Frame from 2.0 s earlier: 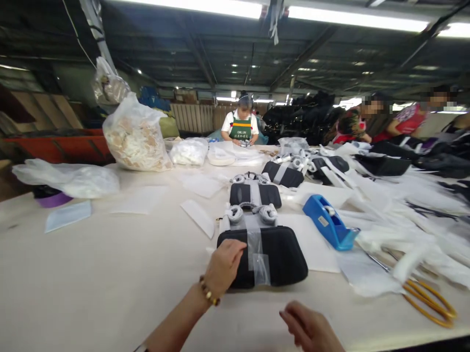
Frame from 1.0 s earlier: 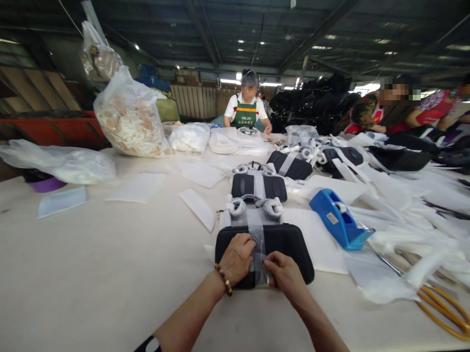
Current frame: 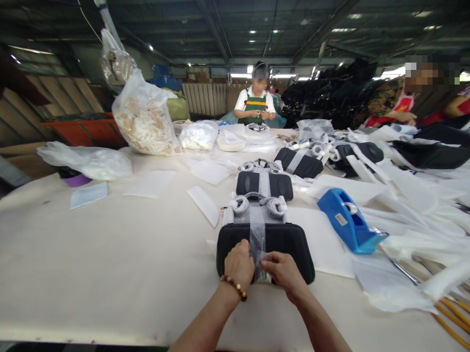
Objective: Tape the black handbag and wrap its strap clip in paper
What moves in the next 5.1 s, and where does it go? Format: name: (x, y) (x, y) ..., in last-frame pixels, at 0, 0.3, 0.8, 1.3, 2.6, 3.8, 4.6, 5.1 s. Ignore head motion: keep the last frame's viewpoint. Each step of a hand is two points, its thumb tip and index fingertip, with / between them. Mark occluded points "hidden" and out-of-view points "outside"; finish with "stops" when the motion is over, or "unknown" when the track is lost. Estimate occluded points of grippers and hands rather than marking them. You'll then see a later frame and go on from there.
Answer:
translucent wrapping strip: (258, 248) (258, 248) (258, 244) (262, 243) stops
left hand: (251, 256)/(253, 250) (253, 259)/(256, 255) (262, 265)/(263, 267) (254, 263)/(260, 249) (265, 246)/(272, 229) (262, 254)/(266, 254) (264, 247)/(266, 253) (270, 264)/(267, 268)
right hand: (266, 261)/(267, 263) (268, 262)/(268, 264) (270, 264)/(269, 263) (268, 264)/(268, 268) (268, 271)/(265, 273) (278, 272)/(271, 269) (275, 260)/(269, 264) (279, 265)/(273, 266)

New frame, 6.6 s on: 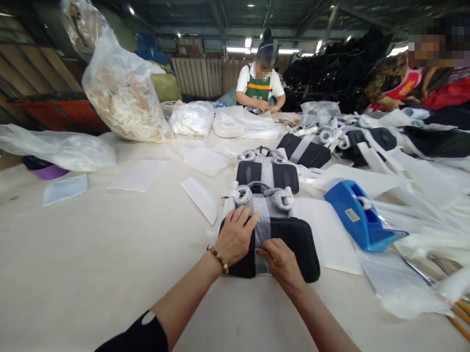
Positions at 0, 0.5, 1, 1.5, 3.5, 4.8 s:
left hand: (256, 233)/(261, 224) (256, 235)/(259, 217) (266, 265)/(266, 263) (265, 267)/(267, 267) unknown
right hand: (264, 248)/(268, 256) (267, 246)/(272, 246) (270, 245)/(275, 239) (268, 242)/(274, 242) (415, 246)/(409, 253) (273, 236)/(270, 224)

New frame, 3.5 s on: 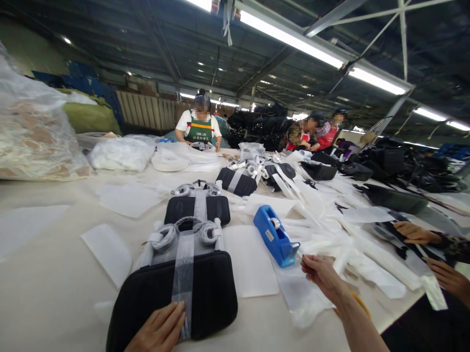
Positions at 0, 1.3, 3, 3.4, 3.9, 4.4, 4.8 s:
translucent wrapping strip: hidden (188, 287) (184, 283) (190, 275) (190, 278) (188, 289) (189, 274)
right hand: (304, 251)/(305, 257) (200, 278)/(197, 264) (293, 261)/(296, 263) (192, 286)/(196, 292) (193, 285)/(195, 287) (192, 284)/(192, 262) (205, 290)/(189, 285)

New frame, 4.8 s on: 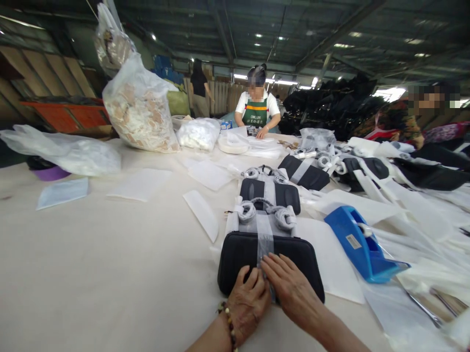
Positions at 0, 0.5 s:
left hand: (269, 288)/(272, 282) (240, 251)/(229, 231)
right hand: (284, 269)/(267, 259) (301, 253)/(305, 247)

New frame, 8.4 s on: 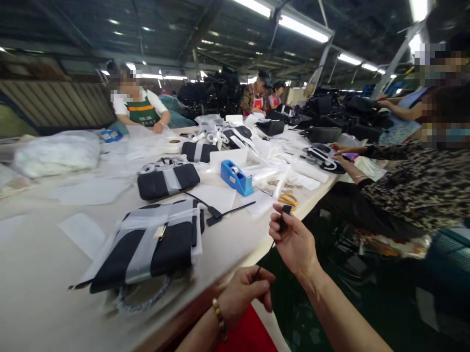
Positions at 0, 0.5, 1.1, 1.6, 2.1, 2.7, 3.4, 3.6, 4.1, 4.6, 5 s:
black handbag: (149, 246) (149, 246) (166, 247) (165, 248) (158, 251) stops
black leather tag with strap: (283, 218) (236, 249) (171, 291) (157, 297) (172, 298) (168, 310) (165, 338) (165, 334) (163, 335) (160, 339) (163, 333)
left hand: (275, 281)/(276, 275) (208, 320)/(196, 329) (149, 320)/(156, 300) (156, 291)/(165, 289) (150, 323)/(157, 328) (151, 336)/(158, 342) outside outside outside outside outside

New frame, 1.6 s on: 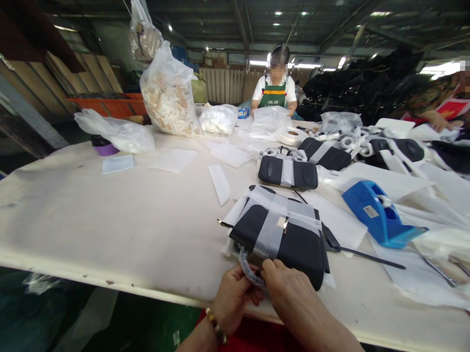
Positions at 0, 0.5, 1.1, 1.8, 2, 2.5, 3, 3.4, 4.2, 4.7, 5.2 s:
black leather tag with strap: (258, 274) (271, 289) (270, 301) (264, 325) (259, 317) (258, 316) (259, 320) (258, 314) (263, 324) (260, 321) (260, 315)
left hand: (265, 272)/(263, 271) (251, 293)/(248, 297) (259, 314)/(254, 318) (260, 343)/(253, 346) (255, 346)/(254, 347) (255, 342)/(255, 346) (260, 346)/(258, 349) (262, 350)/(252, 346) (260, 342)/(249, 341) (254, 351)/(248, 350) (259, 351)/(252, 349)
right hand: (284, 279)/(269, 277) (263, 304)/(259, 309) (258, 303)/(263, 316) (266, 327)/(261, 319) (264, 319)/(266, 315) (261, 317)/(267, 318) (260, 326)/(262, 321) (256, 323)/(261, 321) (267, 333)/(267, 320) (261, 322)/(264, 319) (257, 320)/(261, 317)

